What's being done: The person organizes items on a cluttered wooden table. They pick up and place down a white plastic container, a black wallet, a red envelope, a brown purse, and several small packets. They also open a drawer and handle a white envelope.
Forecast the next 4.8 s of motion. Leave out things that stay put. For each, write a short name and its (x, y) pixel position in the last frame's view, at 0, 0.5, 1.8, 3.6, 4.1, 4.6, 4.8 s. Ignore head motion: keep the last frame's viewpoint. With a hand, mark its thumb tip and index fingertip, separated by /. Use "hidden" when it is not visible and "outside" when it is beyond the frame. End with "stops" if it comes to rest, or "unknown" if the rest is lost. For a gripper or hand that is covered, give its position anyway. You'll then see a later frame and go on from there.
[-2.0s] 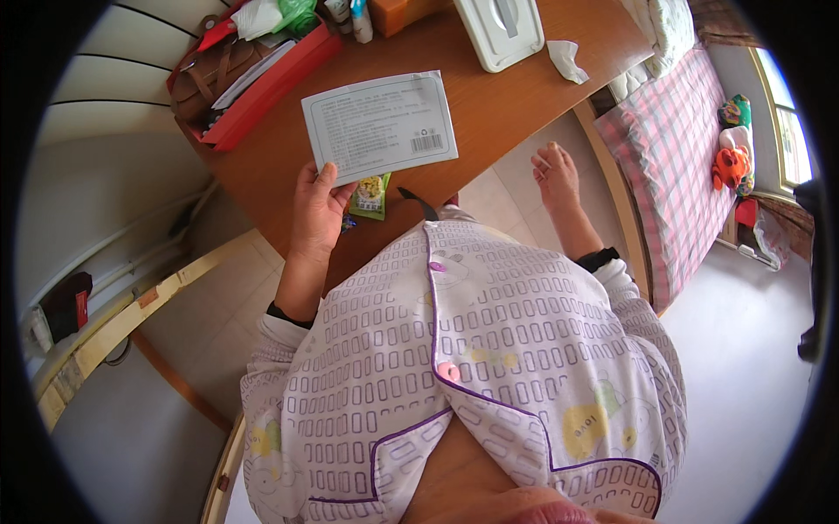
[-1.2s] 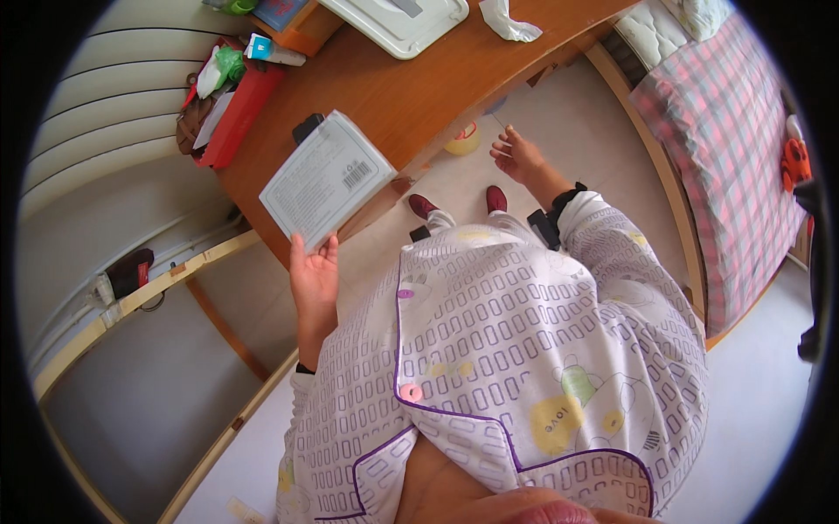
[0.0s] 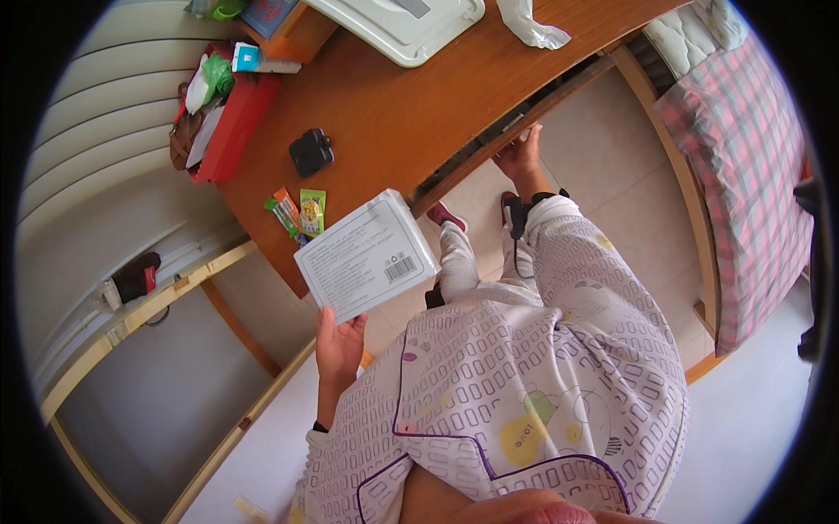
flat white box with barcode: (366, 257) (460, 242) (520, 152) hidden hidden hidden hidden
wooden desk drawer: (514, 131) (529, 143) (535, 153) hidden hidden hidden hidden
left hand: (323, 307)/(336, 288) (406, 275)/(430, 273) (416, 253)/(427, 251) (261, 218)/(271, 208) (211, 178)/(210, 170) (208, 92)/(196, 85) (219, 80)/(206, 79)
right hand: (540, 124)/(500, 124) (562, 153)/(528, 147) (559, 154)/(537, 152) (446, 179)/(450, 180) (407, 157)/(410, 152) (405, 153)/(408, 154) (404, 148)/(406, 153)

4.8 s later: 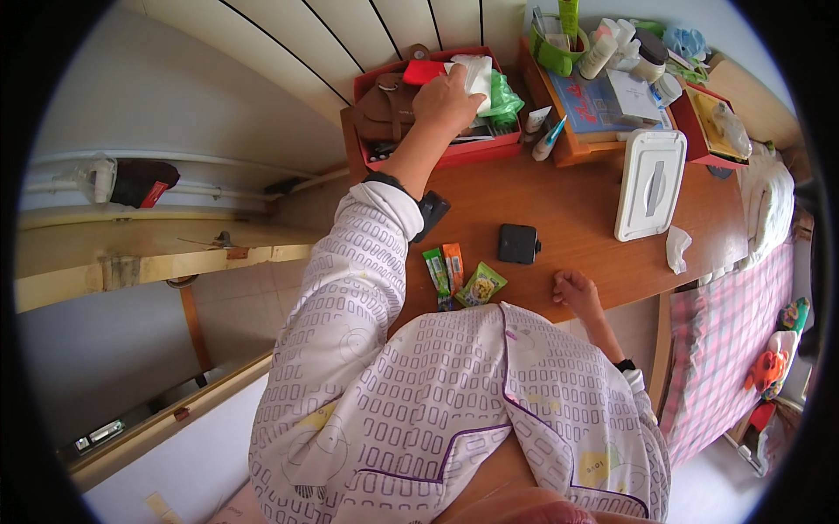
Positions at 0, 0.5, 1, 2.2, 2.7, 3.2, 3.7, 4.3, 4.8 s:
stack of folded white tissues: (473, 79) (458, 75) (384, 72) (526, 251) (584, 250) stops
small black square case: (518, 244) (518, 244) (518, 244) (518, 244) (518, 244) (518, 244) (518, 244) (514, 241) (540, 261)
bunch of small green and orange snack packets: (461, 278) (461, 278) (461, 278) (461, 278) (461, 278) (461, 278) (461, 278) (472, 273) (481, 275)
left hand: (482, 97)/(462, 76) (457, 86)/(444, 74) (378, 87)/(363, 82) (508, 280)/(506, 258) (466, 268)/(468, 249) (439, 264)/(437, 250) (441, 282)/(424, 250) (475, 301)/(465, 253) (480, 303)/(476, 262)
right hand: (558, 277)/(554, 279) (561, 274)/(556, 278) (561, 274)/(557, 277) (535, 253)/(526, 232) (586, 248)/(591, 235) (595, 254)/(617, 236) (543, 292)/(543, 271) (506, 259)/(517, 216) (533, 280)/(550, 236)

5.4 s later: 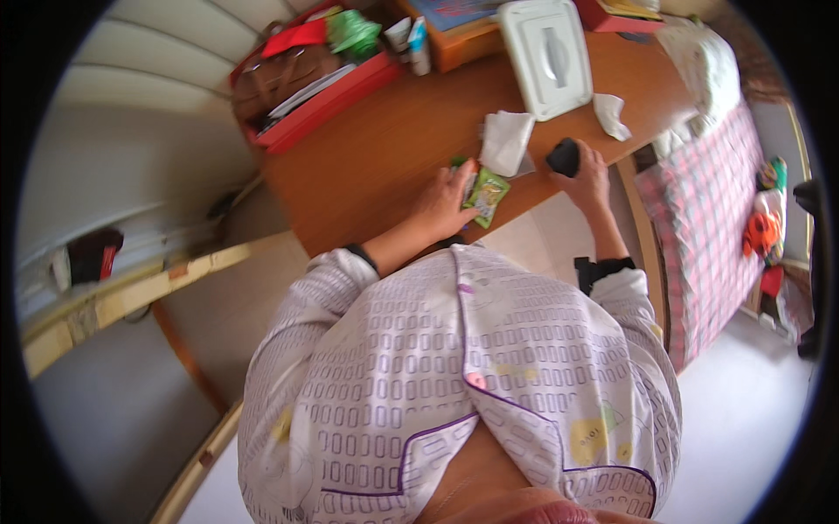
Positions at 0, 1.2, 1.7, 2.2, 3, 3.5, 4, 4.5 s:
bunch of small green and orange snack packets: (478, 189) (466, 203) stops
open red shoebox: (317, 79) (317, 79) (308, 73) (309, 71) (315, 125) (311, 151) stops
red envelope pouch with gold lettering: (295, 37) (295, 37) (295, 37) (295, 37) (295, 37) (295, 37) (310, 98) (390, 167)
left hand: (472, 213)/(465, 162) (382, 180)/(357, 151) (296, 132)/(281, 117) (290, 123)/(288, 121) (310, 194)/(307, 193) (307, 216)/(296, 208) (284, 109)/(288, 111) (336, 183)/(353, 160)
right hand: (557, 175)/(578, 141) (499, 189)/(498, 168) (485, 201)/(480, 186) (488, 200)/(481, 183) (485, 195)/(478, 181) (482, 203)/(475, 188) (477, 209)/(473, 194) (427, 171)/(411, 157)

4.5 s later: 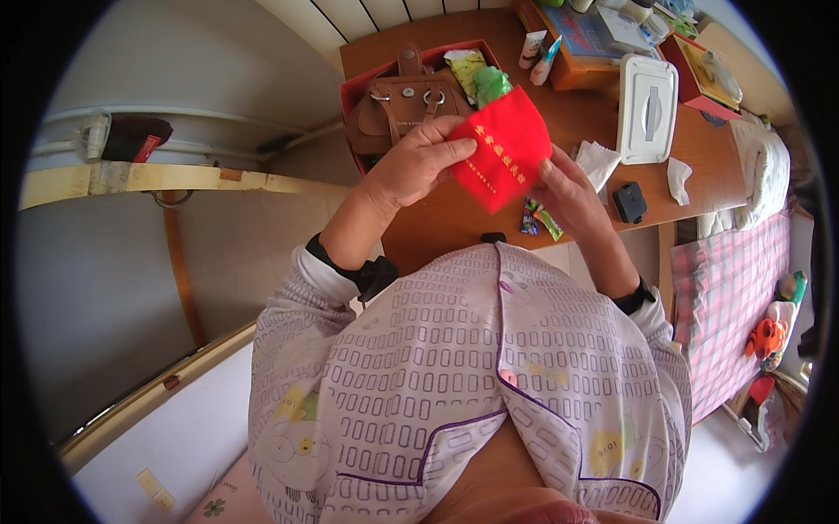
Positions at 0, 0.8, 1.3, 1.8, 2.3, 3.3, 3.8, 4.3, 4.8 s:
red envelope pouch with gold lettering: (499, 149) (543, 173) (541, 171) (539, 170) (540, 172) (520, 203) (523, 216) stops
brown leather purse: (406, 109) (413, 116) (413, 118) (401, 112) (266, 101) (408, 247) (433, 231) (435, 226) (436, 221)
left hand: (465, 138)/(485, 126) (391, 88)/(368, 78) (399, 92)/(392, 80) (384, 94)/(374, 77) (205, 136)/(183, 125) (400, 276)/(388, 256) (391, 229)/(384, 219) (396, 213)/(395, 214) (439, 128)/(428, 113)
right hand: (542, 162)/(525, 147) (576, 163)/(564, 157) (572, 161)/(561, 156) (570, 160)/(559, 155) (567, 162)/(557, 158) (534, 190)/(525, 189) (537, 207)/(529, 206) (537, 202)/(530, 200) (545, 203)/(537, 202)

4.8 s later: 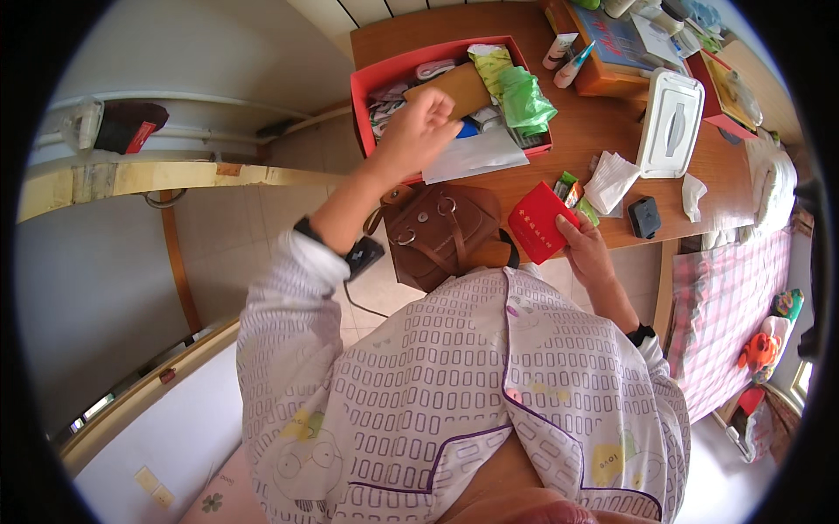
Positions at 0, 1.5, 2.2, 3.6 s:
red envelope pouch with gold lettering: (543, 223) (553, 224) (557, 225) (527, 203)
green plastic bag roll: (526, 101) (482, 96) (504, 91) (466, 204)
flat yellow-green sachet: (490, 68) (490, 68) (498, 65) (510, 171)
left hand: (459, 131)/(447, 113) (481, 93)/(485, 84) (507, 88)/(503, 82) (434, 232)/(466, 173)
right hand: (562, 215)/(554, 212) (569, 218)/(561, 213) (572, 219)/(564, 216) (530, 213)/(538, 185)

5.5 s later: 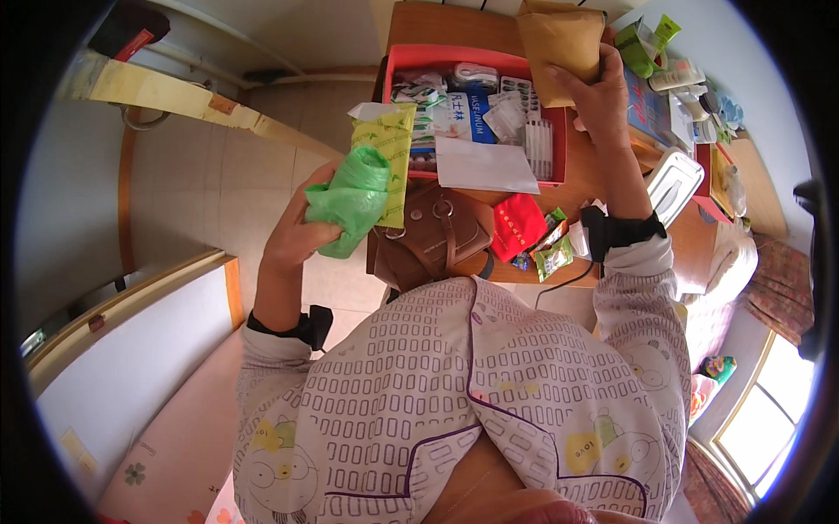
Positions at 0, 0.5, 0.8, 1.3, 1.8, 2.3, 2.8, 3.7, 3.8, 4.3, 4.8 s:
green plastic bag roll: (349, 200) (414, 148) (421, 106) (391, 180) (367, 212) (389, 230) (396, 234) (406, 235) stops
flat yellow-green sachet: (384, 160) (461, 136) (476, 118) (469, 130) stops
tan paper envelope packet: (561, 52) (605, 91) (600, 103) (580, 73) (518, 58) (495, 81) (485, 91) (494, 97) stops
white tray of ampoules: (539, 148) (539, 148) (539, 148) (539, 148) (539, 148) (539, 148) (539, 148) (542, 157) (541, 155) (544, 154) (548, 119)
left hand: (333, 232)/(355, 164) (388, 156)/(425, 123) (408, 113)/(431, 89) (364, 206)/(398, 153) (347, 236)/(373, 181) (370, 252)/(395, 206) (375, 255)/(400, 210) (387, 256)/(408, 211) stops
right hand: (550, 68)/(581, 48) (585, 105)/(614, 88) (583, 115)/(609, 97) (569, 88)/(593, 59) (525, 71)/(534, 36) (505, 89)/(502, 57) (507, 88)/(514, 71) (545, 135)/(533, 132) (548, 136)/(536, 133) (560, 138)/(542, 130) (559, 121)/(555, 115)

